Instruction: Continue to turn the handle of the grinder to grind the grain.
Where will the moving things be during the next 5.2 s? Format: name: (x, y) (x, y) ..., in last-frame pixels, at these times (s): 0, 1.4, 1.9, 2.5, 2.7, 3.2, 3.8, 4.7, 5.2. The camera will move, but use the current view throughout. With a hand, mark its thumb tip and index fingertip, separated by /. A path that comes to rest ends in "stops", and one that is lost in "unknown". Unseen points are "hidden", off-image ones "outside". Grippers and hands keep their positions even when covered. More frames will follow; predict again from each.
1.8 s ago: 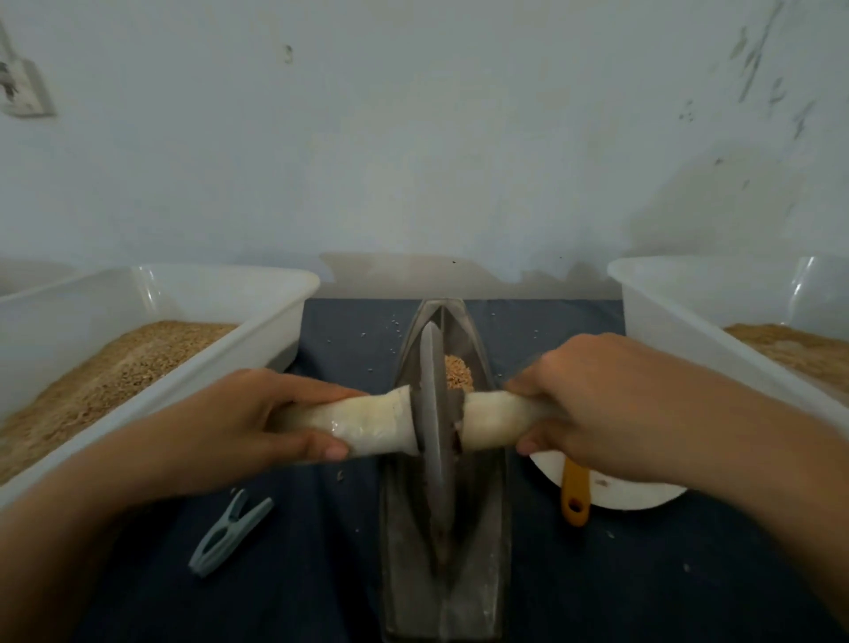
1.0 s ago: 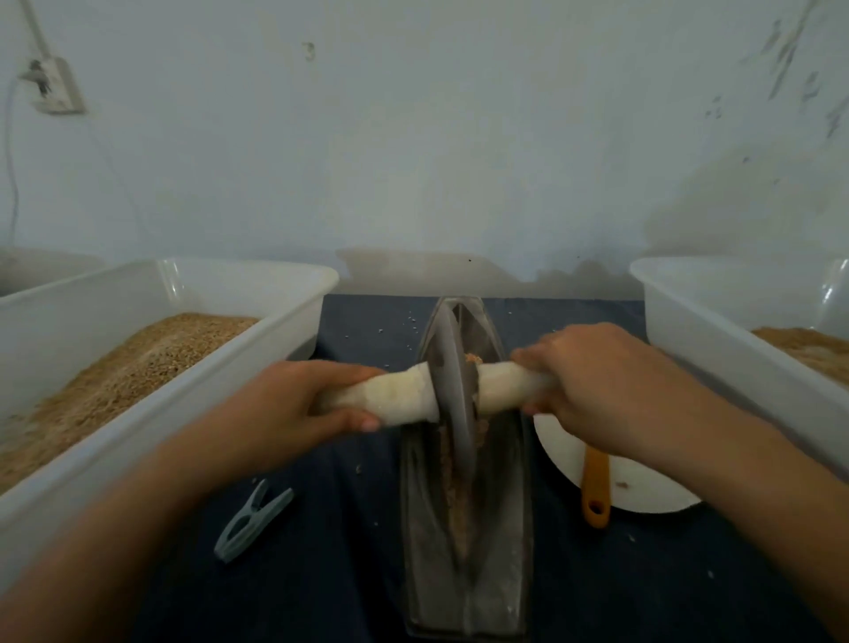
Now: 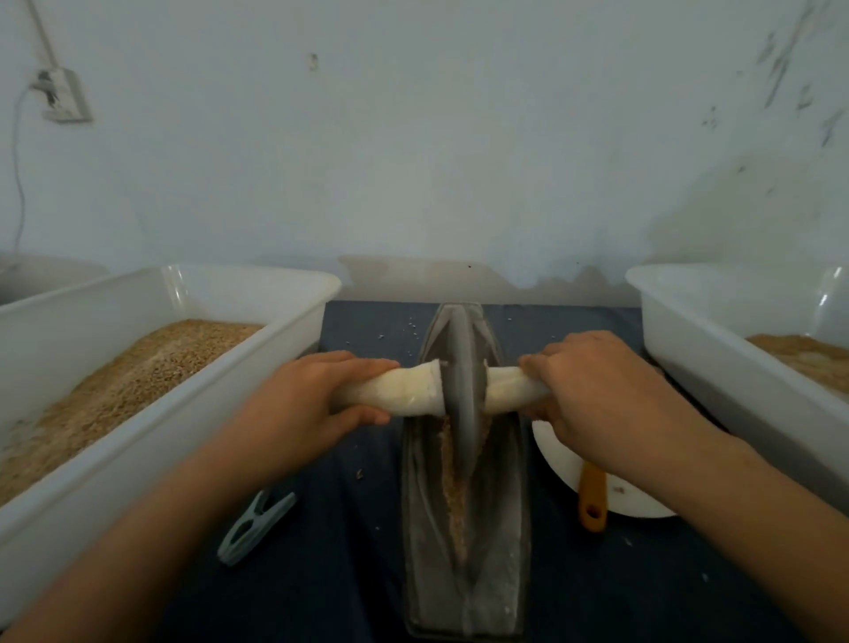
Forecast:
metal grinding wheel with wrapped handles: (463, 388) (456, 387) (461, 385) (451, 411) (460, 375) (453, 416) (458, 436) (451, 418) (454, 430)
left hand: (393, 415)/(412, 356) (392, 420)/(412, 367) (394, 413)/(412, 360) (382, 447)/(418, 388) (393, 401)/(406, 339) (384, 447)/(413, 389) (368, 473)/(408, 399) (377, 451)/(409, 405) (372, 463)/(409, 409)
right hand: (502, 391)/(497, 364) (503, 387)/(488, 352) (500, 379)/(489, 348) (503, 405)/(499, 383) (508, 378)/(490, 332) (505, 409)/(499, 385) (513, 443)/(514, 410) (500, 413)/(500, 390) (507, 426)/(507, 402)

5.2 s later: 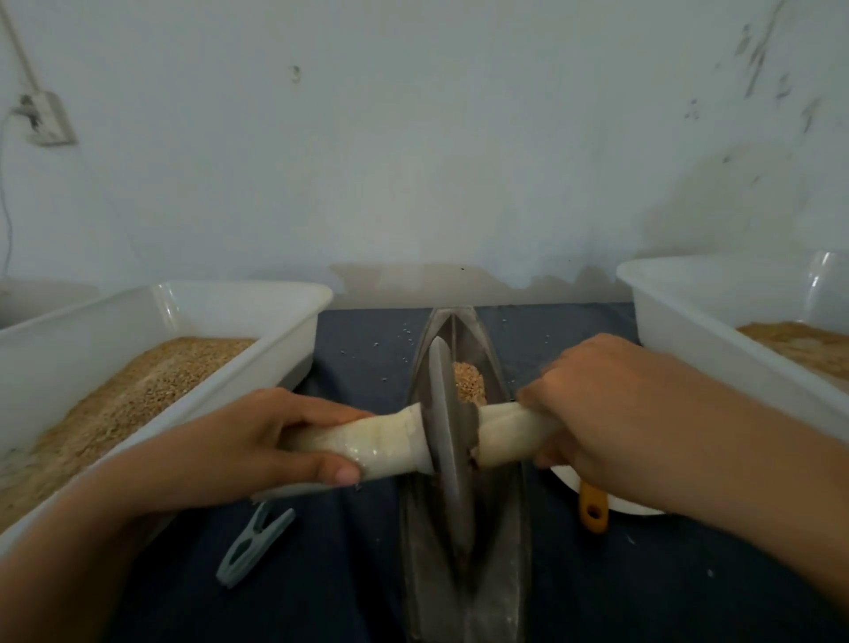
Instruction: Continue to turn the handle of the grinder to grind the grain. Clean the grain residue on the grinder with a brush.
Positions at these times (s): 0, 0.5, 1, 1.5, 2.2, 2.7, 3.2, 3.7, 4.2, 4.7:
metal grinding wheel with wrapped handles: (450, 437) (453, 385) (448, 411) (443, 443) (450, 371) (449, 368) (448, 367) (449, 371) (444, 370) (453, 379)
orange-handled brush: (593, 492) (593, 492) (593, 492) (593, 492) (593, 492) (589, 451) (584, 298) (464, 412) (446, 419) (523, 279)
left hand: (367, 476)/(403, 419) (387, 415)/(401, 356) (379, 448)/(403, 396) (360, 479)/(397, 417) (391, 400)/(393, 338) (390, 404)/(389, 338) (389, 401)/(386, 337) (392, 403)/(391, 340) (392, 405)/(390, 343) (389, 413)/(388, 373)
right hand: (503, 430)/(502, 406) (501, 381)/(485, 345) (497, 403)/(492, 380) (508, 432)/(501, 410) (541, 328)/(512, 277) (595, 460)/(538, 430) (605, 247)/(610, 256) (471, 330)/(462, 358) (456, 367)/(436, 359) (579, 150)/(573, 159)

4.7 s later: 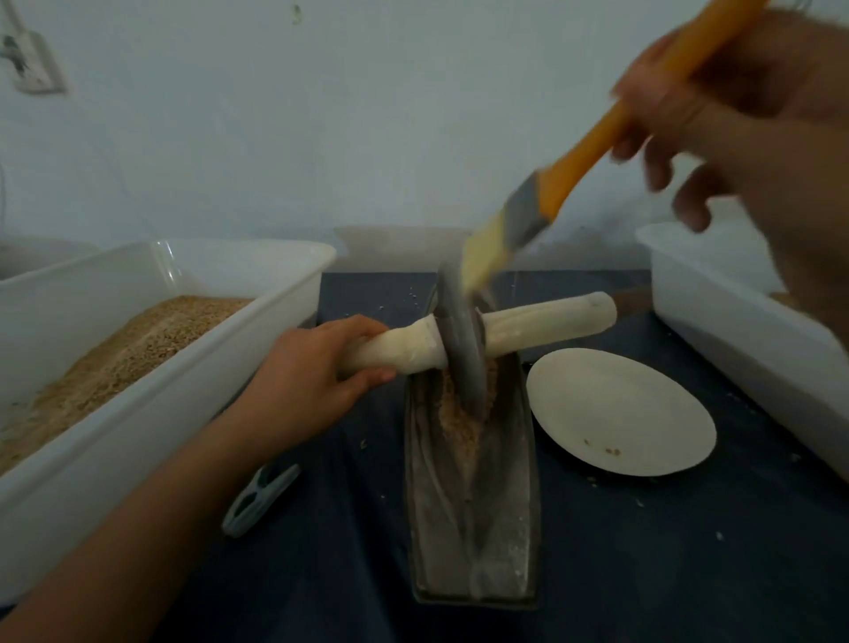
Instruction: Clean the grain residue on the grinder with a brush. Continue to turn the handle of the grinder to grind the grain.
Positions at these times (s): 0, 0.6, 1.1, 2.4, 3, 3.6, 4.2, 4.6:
metal grinding wheel with wrapped handles: (462, 339) (453, 393) (442, 412) stops
orange-handled brush: (604, 137) (559, 216) (517, 261) (523, 264) (523, 293) (634, 202) (707, 477) (677, 491)
left hand: (395, 372)/(394, 332) (377, 449)/(387, 397) (350, 461)/(372, 414) (352, 462)/(369, 408) (351, 459)/(370, 406) (353, 465)/(376, 415) stops
right hand: (625, 64)/(614, 80) (571, 202)/(551, 200) (527, 261)/(509, 253) (531, 244)/(515, 245) (516, 240)/(513, 273) (679, 147)/(650, 179) (704, 516)/(641, 477) (715, 384)/(627, 362)

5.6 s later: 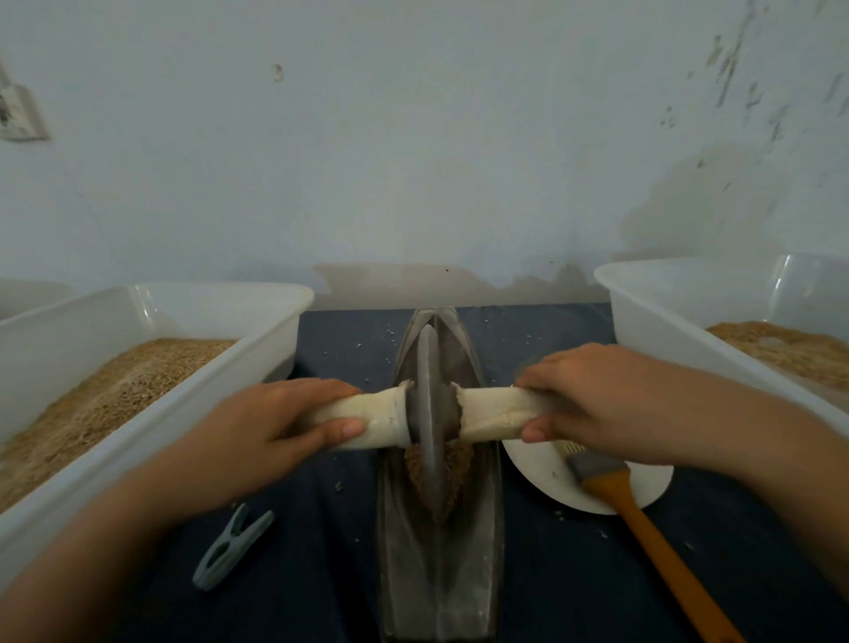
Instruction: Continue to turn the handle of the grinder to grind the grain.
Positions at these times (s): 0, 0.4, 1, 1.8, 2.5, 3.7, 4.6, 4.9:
metal grinding wheel with wrapped handles: (431, 415) (433, 382) (437, 391) (439, 384) (437, 385) (435, 390) (436, 387) (426, 435)
left hand: (362, 419)/(374, 405) (376, 392)/(379, 354) (368, 421)/(381, 378) (362, 412)/(384, 360) (359, 412)/(380, 357) (358, 416)/(380, 364) (359, 414)/(383, 356) (336, 472)/(379, 410)
right hand: (501, 423)/(510, 401) (507, 394)/(495, 351) (487, 388)/(488, 364) (484, 390)/(484, 352) (483, 388)/(483, 349) (487, 393)/(485, 362) (486, 394)/(482, 352) (496, 451)/(508, 426)

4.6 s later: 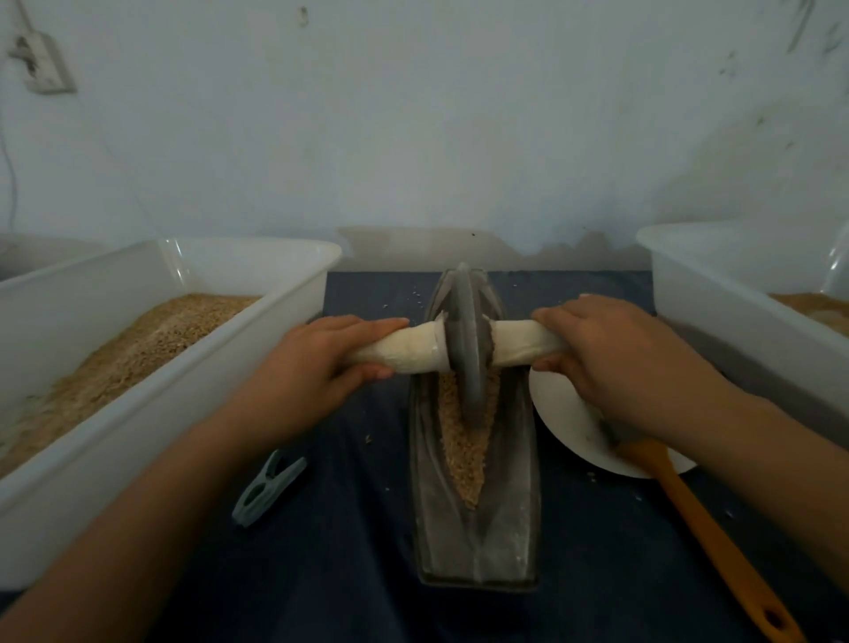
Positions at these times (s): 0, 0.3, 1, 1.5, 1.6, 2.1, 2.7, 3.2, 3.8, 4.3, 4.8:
metal grinding wheel with wrapped handles: (468, 345) (461, 388) (460, 387) (472, 359) (463, 377) (475, 347) (469, 346) (460, 381) (464, 394) (465, 382) (468, 346)
left hand: (390, 369)/(416, 311) (372, 418)/(413, 361) (369, 416)/(415, 363) (390, 379)/(416, 324) (386, 404)/(418, 352) (393, 368)/(416, 314) (390, 367)/(414, 312) (384, 399)/(418, 351) (363, 417)/(409, 364) (384, 411)/(417, 354) (392, 369)/(415, 310)
right hand: (520, 353)/(516, 311) (535, 406)/(545, 384) (539, 409)/(557, 388) (525, 375)/(527, 346) (526, 399)/(543, 382) (523, 361)/(523, 323) (522, 355)/(519, 318) (524, 388)/(543, 378) (545, 412)/(575, 396) (530, 400)/(557, 385) (517, 353)/(509, 311)

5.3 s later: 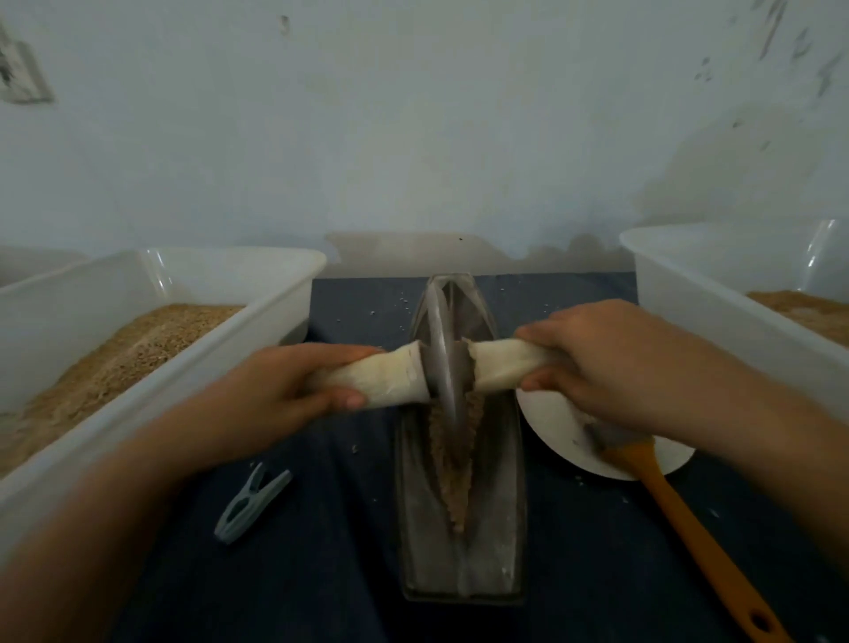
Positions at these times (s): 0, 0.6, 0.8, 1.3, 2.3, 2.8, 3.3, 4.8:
metal grinding wheel with wrapped handles: (446, 370) (451, 389) (455, 353) (449, 388) (461, 355) (457, 359) (449, 402) (449, 396)
left hand: (376, 395)/(404, 336) (356, 422)/(404, 365) (378, 377)/(397, 318) (360, 416)/(398, 369) (378, 379)/(395, 323) (375, 383)/(393, 331) (344, 432)/(392, 384) (353, 425)/(397, 377)
right hand: (500, 367)/(499, 347) (516, 398)/(508, 372) (504, 356)/(488, 310) (517, 404)/(489, 367) (513, 373)/(499, 335) (507, 367)/(488, 321) (521, 410)/(495, 367) (517, 412)/(505, 380)

